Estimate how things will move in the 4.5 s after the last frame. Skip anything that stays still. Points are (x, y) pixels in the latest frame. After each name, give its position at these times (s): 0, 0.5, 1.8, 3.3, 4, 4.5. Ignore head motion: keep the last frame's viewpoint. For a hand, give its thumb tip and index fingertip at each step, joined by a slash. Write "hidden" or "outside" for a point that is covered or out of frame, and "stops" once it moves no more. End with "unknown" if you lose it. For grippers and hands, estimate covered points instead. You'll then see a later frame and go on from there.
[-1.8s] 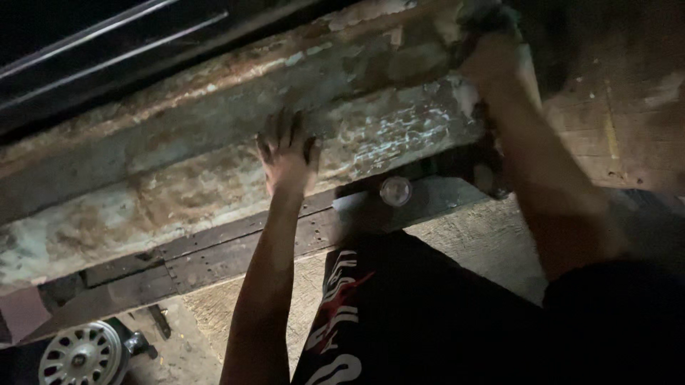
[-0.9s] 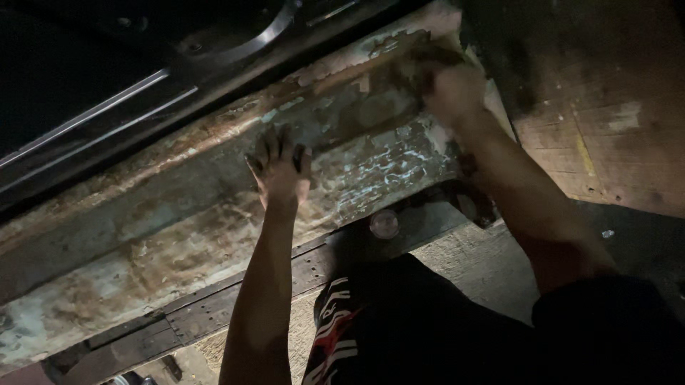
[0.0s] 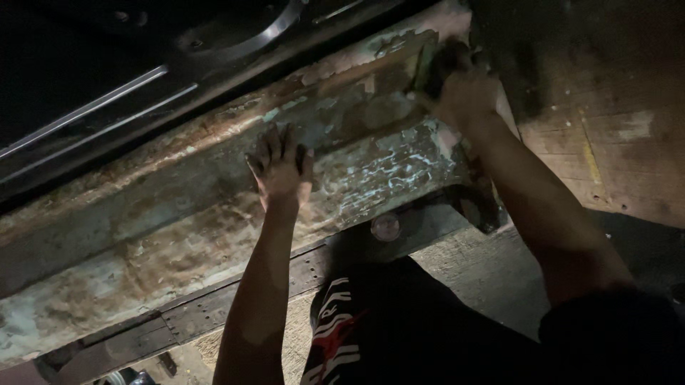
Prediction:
piece of greenish sandpaper: (441, 64) (439, 57) (470, 56) (435, 71) (467, 62) (470, 66)
left hand: (310, 153)/(288, 125) (310, 151)/(287, 123) (350, 119)/(334, 83) (362, 112)/(345, 73) (359, 115)/(346, 81) (360, 117)/(344, 79)
right hand: (415, 96)/(457, 71) (409, 89)/(449, 75) (440, 93)/(452, 96) (425, 93)/(432, 73) (441, 79)/(453, 88) (449, 79)/(460, 88)

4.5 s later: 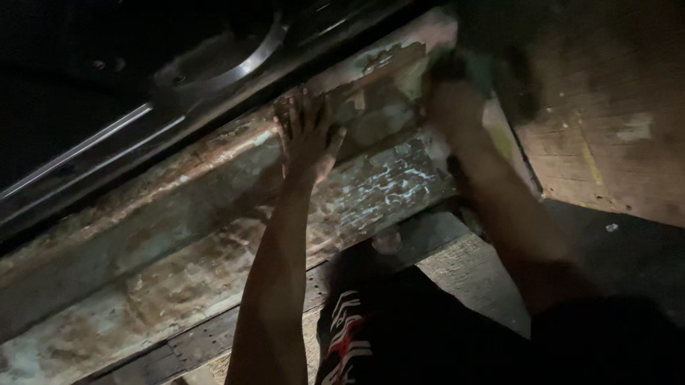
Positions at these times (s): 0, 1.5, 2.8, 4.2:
piece of greenish sandpaper: (449, 73) (412, 87) (362, 112) (354, 177)
left hand: (344, 130)/(326, 95) (344, 127)/(330, 92) (336, 129)/(322, 93) (304, 193)/(288, 167)
right hand: (430, 86)/(441, 94) (395, 108)/(403, 103) (375, 113)/(390, 113) (360, 184)/(356, 172)

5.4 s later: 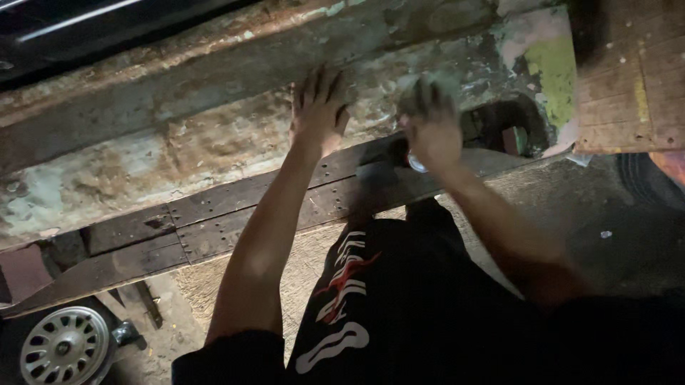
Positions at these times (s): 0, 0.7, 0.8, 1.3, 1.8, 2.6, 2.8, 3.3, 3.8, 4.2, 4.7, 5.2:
piece of greenish sandpaper: (426, 96) (408, 84) (408, 85) (438, 101) (434, 83) (415, 95) (425, 92) (453, 81) (458, 65) (440, 82) (409, 88) (384, 90)
right hand: (412, 107)/(415, 86) (383, 113)/(386, 84) (387, 115)/(389, 85) (413, 119)/(426, 81) (417, 90)/(425, 89) (407, 90)/(406, 89) (413, 89)/(418, 93) (433, 79)/(446, 87) (438, 65)/(441, 71) (426, 71)/(433, 83) (403, 83)/(408, 85) (365, 80)/(374, 85)

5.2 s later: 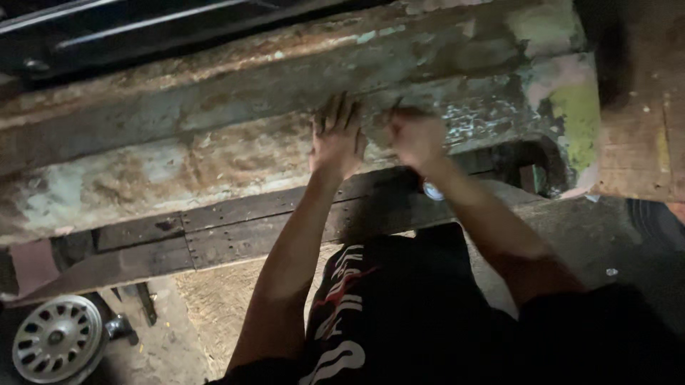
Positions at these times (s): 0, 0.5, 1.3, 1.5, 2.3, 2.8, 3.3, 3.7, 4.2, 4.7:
piece of greenish sandpaper: (407, 118) (415, 119) (461, 82) (458, 87) (449, 104) (460, 105) (451, 102) (471, 80) (460, 93) (452, 101)
left hand: (363, 135)/(359, 102) (362, 129)/(357, 99) (330, 129)/(311, 100) (328, 132)/(313, 101) (329, 128)/(315, 102) (378, 127)/(372, 92) (369, 133)/(360, 98) stops
right hand: (389, 107)/(398, 112) (392, 113)/(400, 114) (444, 92)/(453, 97) (438, 85)/(443, 96) (444, 90)/(450, 93) (451, 92)/(458, 93) (444, 95)/(449, 106) (458, 67)/(458, 76) (449, 81)/(455, 92) (432, 107)/(431, 103)

